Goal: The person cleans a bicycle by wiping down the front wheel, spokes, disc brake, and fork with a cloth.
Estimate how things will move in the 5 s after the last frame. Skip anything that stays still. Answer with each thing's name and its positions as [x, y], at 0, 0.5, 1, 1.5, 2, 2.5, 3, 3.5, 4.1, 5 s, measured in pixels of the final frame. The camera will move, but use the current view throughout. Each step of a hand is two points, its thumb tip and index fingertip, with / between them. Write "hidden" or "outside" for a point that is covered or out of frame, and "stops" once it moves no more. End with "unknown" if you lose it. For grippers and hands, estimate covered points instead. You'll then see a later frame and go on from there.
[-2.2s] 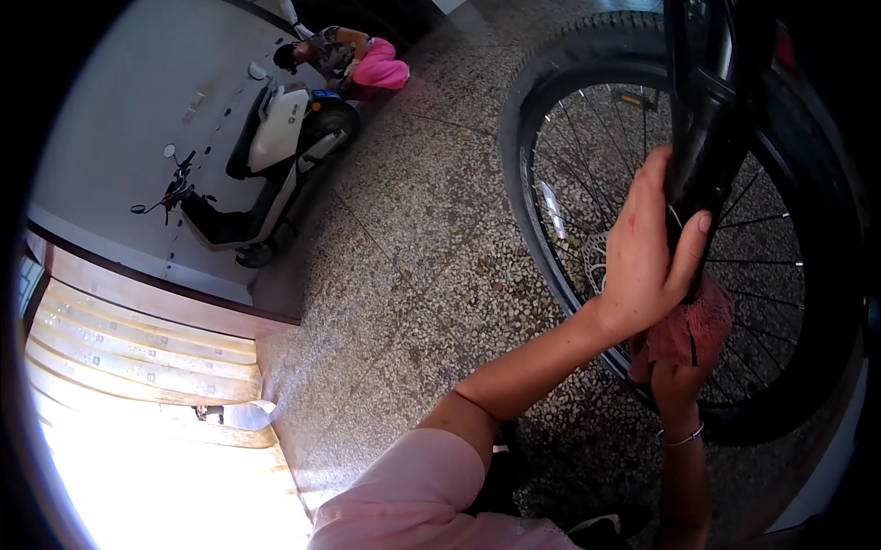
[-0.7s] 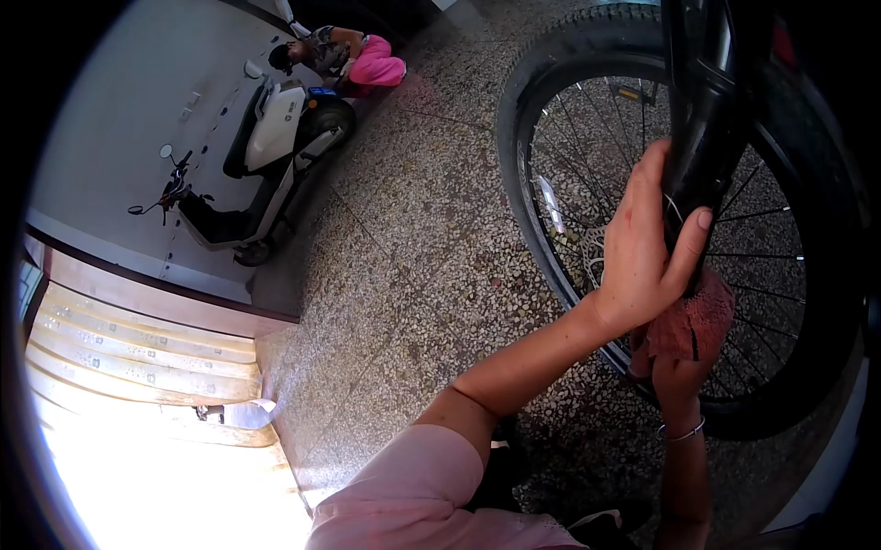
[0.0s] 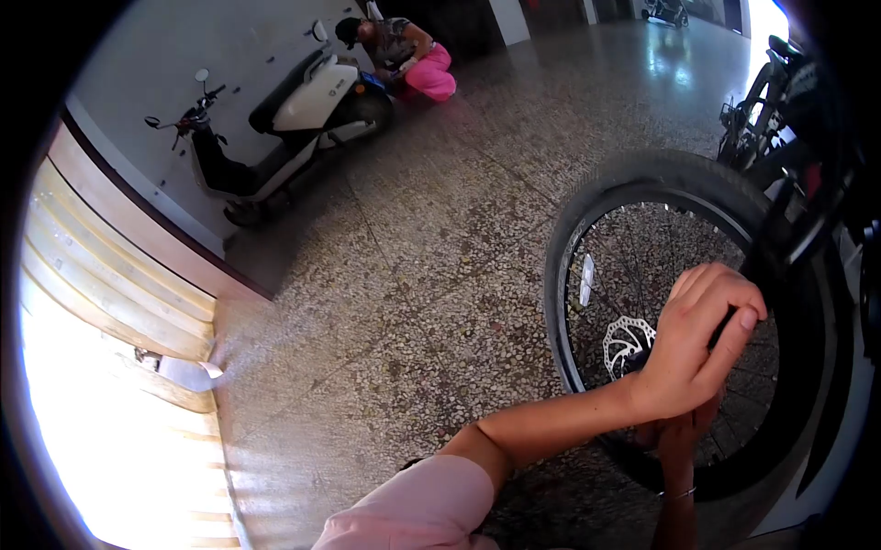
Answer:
left hand: [748, 315]/[754, 309] [667, 241]/[670, 263] [695, 296]/[704, 292] [706, 311]/[708, 329] [703, 309]/[705, 324] [703, 309]/[706, 325] [701, 308]/[704, 325] [703, 310]/[704, 325] [703, 310]/[703, 327] [666, 267]/[678, 258]
right hand: [674, 399]/[698, 371] [681, 417]/[687, 404] [687, 424]/[716, 407] [685, 430]/[720, 417] [684, 427]/[718, 412] [681, 421]/[712, 405] [681, 419]/[716, 407] [683, 421]/[718, 409] [681, 422]/[715, 410] [670, 409]/[682, 392]

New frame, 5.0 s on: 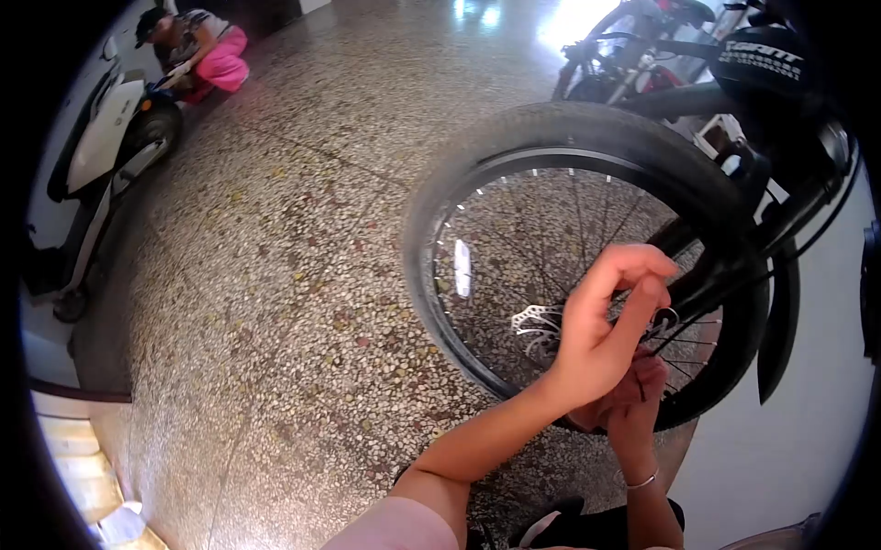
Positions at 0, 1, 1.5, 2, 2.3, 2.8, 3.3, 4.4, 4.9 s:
pink cleaning cloth: [626, 389] [620, 386] [618, 393] [620, 393] [620, 394] [620, 394] [628, 408] [593, 390] [604, 409]
left hand: [651, 286]/[667, 272] [619, 250]/[638, 261] [673, 330]/[666, 291] [675, 327]/[659, 283] [668, 332]/[659, 281] [659, 333]/[659, 281] [677, 329]/[662, 274] [555, 219]/[589, 232] [636, 286]/[635, 282]
right hand: [625, 385]/[632, 365] [624, 383]/[630, 357] [623, 392]/[640, 358] [628, 387]/[648, 349] [629, 385]/[646, 350] [631, 387]/[650, 352] [615, 397]/[627, 371] [534, 417]/[525, 398] [648, 403]/[645, 375]

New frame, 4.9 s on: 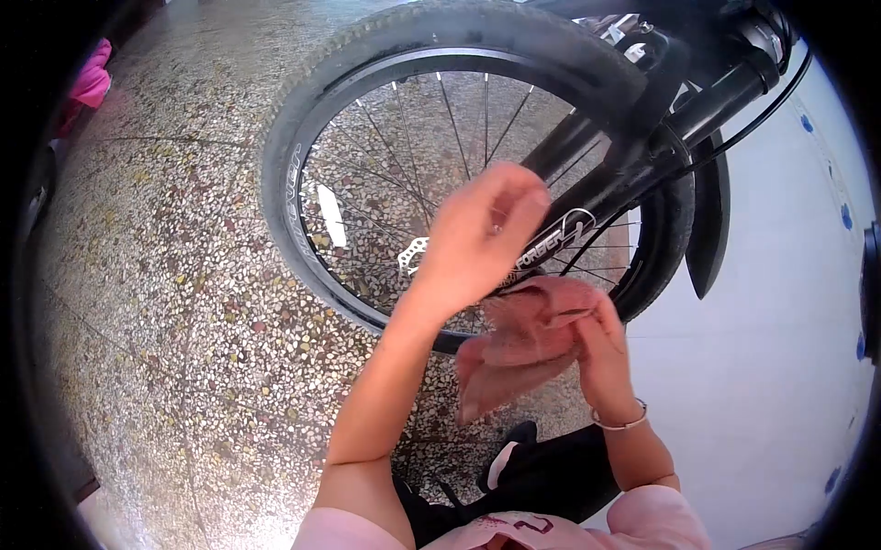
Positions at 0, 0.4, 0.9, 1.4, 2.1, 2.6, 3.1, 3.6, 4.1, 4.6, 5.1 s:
pink cleaning cloth: [526, 337] [566, 330] [639, 297] [562, 225] [424, 192] [439, 197] [433, 197] [577, 261] [707, 297] [564, 296] [647, 256]
left hand: [533, 191]/[530, 187] [613, 262]/[595, 228] [601, 361]/[617, 268] [551, 199]/[547, 151] [404, 174]/[438, 148] [413, 179]/[453, 150] [402, 173]/[443, 140] [581, 250]/[563, 215] [543, 191]/[536, 180] [532, 187]/[530, 224] [530, 186]/[539, 236]
right hand: [575, 321]/[564, 290] [632, 317]/[616, 273] [689, 332]/[666, 287] [623, 337]/[632, 281] [555, 376]/[547, 322] [538, 402]/[527, 375] [533, 404]/[518, 377] [553, 322]/[549, 295] [700, 243]/[741, 187] [506, 280]/[548, 211] [666, 247]/[676, 225]

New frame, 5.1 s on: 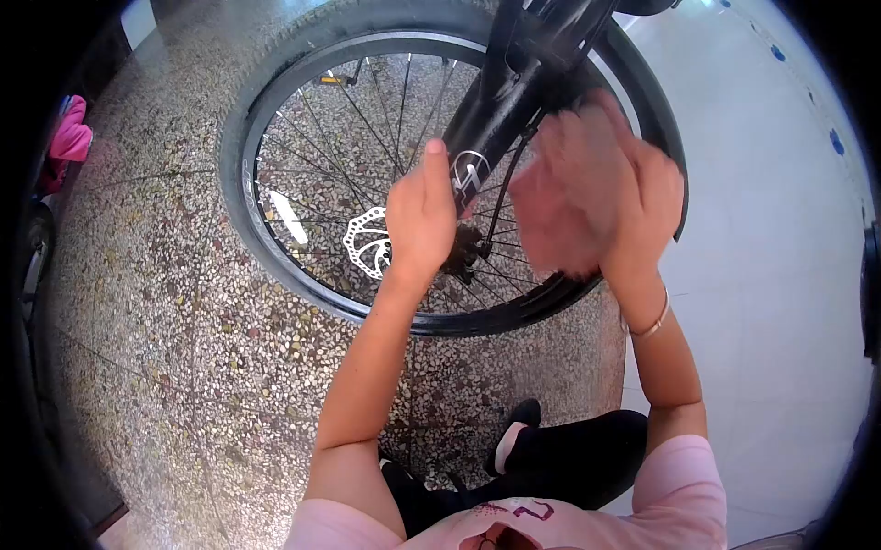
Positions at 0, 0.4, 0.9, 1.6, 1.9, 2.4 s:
pink cleaning cloth: [571, 190] [524, 212] [574, 302] [475, 244] [486, 335] [461, 265]
left hand: [429, 146]/[462, 195] [444, 149]/[471, 197] [441, 143]/[456, 164] [452, 161]/[459, 172] [417, 136]/[451, 162] [437, 161]/[446, 159]
right hand: [593, 175]/[597, 148] [530, 241]/[530, 228] [632, 250]/[641, 214] [503, 256]/[490, 226] [494, 301]/[485, 285] [495, 284]/[473, 255]

